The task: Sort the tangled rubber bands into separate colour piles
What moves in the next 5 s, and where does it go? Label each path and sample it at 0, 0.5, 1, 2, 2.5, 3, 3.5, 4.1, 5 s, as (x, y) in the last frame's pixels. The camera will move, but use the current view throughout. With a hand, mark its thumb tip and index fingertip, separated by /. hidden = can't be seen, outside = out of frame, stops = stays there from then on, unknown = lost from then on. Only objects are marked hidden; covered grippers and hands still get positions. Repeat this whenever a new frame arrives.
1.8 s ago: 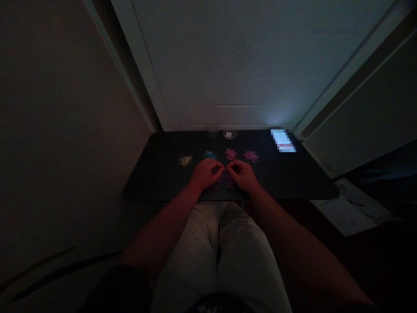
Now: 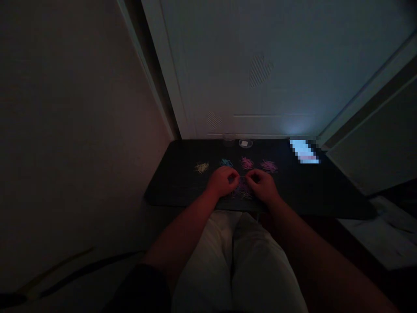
pink rubber band: (243, 177) (248, 172) (251, 167) hidden hidden hidden hidden hidden hidden
blue rubber band: hidden hidden hidden hidden hidden hidden hidden (237, 177) (238, 168)
left hand: (237, 178)/(238, 179) (236, 177)/(236, 178) (235, 175)/(235, 176) (221, 189)/(223, 187) (225, 191)/(224, 189) (225, 191)/(225, 189) (226, 191)/(225, 189) (227, 182)/(227, 176) (236, 168)/(235, 166)
right hand: (247, 178)/(247, 179) (250, 173)/(249, 174) (253, 167)/(252, 166) (251, 195)/(249, 194) (241, 189)/(238, 185) (240, 186)/(239, 185) (242, 184)/(242, 183) (240, 180)/(239, 180) (239, 174)/(238, 169)

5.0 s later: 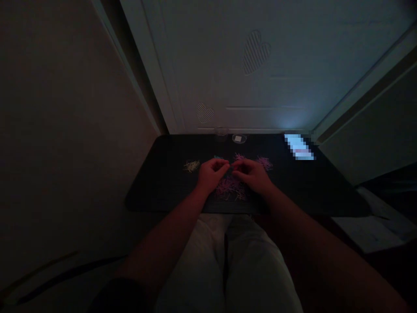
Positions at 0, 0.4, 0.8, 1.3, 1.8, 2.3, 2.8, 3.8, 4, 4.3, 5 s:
blue rubber band: (231, 166) (231, 166) (232, 168) (233, 170) (232, 169) (232, 170) (229, 175) (229, 183) (230, 182) (223, 177) (229, 178)
left hand: (229, 167)/(228, 164) (230, 168)/(229, 166) (229, 168)/(229, 166) (231, 173)/(231, 170) (229, 171)/(228, 171) (230, 171)/(228, 171) (224, 177)/(223, 176) (229, 187)/(227, 184) (225, 183)/(223, 182) (221, 179)/(221, 179) (224, 182)/(223, 181)
right hand: (232, 173)/(231, 168) (232, 171)/(231, 169) (233, 171)/(233, 171) (234, 171)/(234, 172) (235, 171)/(234, 172) (233, 171)/(233, 172) (237, 177)/(237, 179) (233, 187)/(233, 187) (236, 185)/(236, 186) (241, 181)/(241, 180) (236, 182)/(235, 184)

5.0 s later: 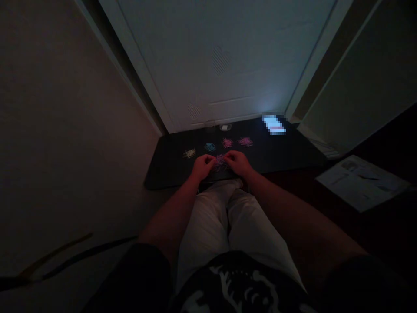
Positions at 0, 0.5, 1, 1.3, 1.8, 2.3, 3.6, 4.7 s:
blue rubber band: (219, 157) (213, 156) (212, 157) (212, 157) (211, 150) (210, 146) hidden hidden
left hand: (216, 161)/(215, 161) (210, 157)/(211, 158) (209, 157)/(210, 158) (210, 157)/(210, 158) (210, 151)/(211, 151) (209, 147)/(211, 146) (208, 166)/(210, 163) (209, 166)/(210, 163)
right hand: (225, 159)/(224, 161) (228, 156)/(227, 158) (229, 154)/(229, 158) (229, 154)/(230, 160) (234, 154)/(239, 160) (235, 154)/(240, 159) (237, 162)/(234, 161) (231, 168)/(231, 168)

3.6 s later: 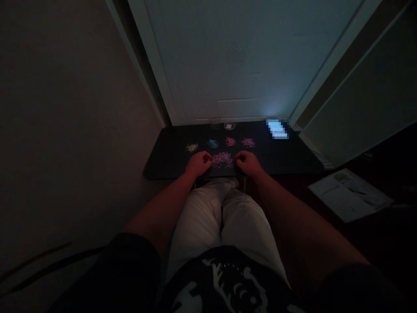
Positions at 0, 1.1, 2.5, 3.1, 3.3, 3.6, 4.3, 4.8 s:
left hand: (209, 162)/(211, 160) (210, 162)/(211, 160) (214, 160)/(214, 158) (222, 149)/(223, 149) (222, 147)/(222, 147) (221, 149)/(222, 148) (221, 151)/(221, 149) (221, 151)/(221, 152)
right hand: (238, 162)/(235, 160) (232, 166)/(231, 166) (227, 151)/(230, 156) (226, 150)/(227, 154) (226, 152)/(227, 152) (224, 149)/(224, 149) stops

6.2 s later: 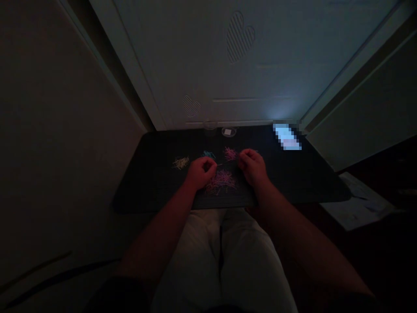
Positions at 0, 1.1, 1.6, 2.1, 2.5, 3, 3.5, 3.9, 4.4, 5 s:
tangled pink and purple rubber bands: (227, 162) (221, 166) (220, 165) (220, 165) (219, 167) stops
right hand: (236, 156)/(237, 158) (223, 168)/(223, 170) (223, 166)/(222, 169) (223, 166)/(222, 168) (222, 169)/(220, 170) (222, 171)/(221, 172) (223, 172)/(224, 174) stops

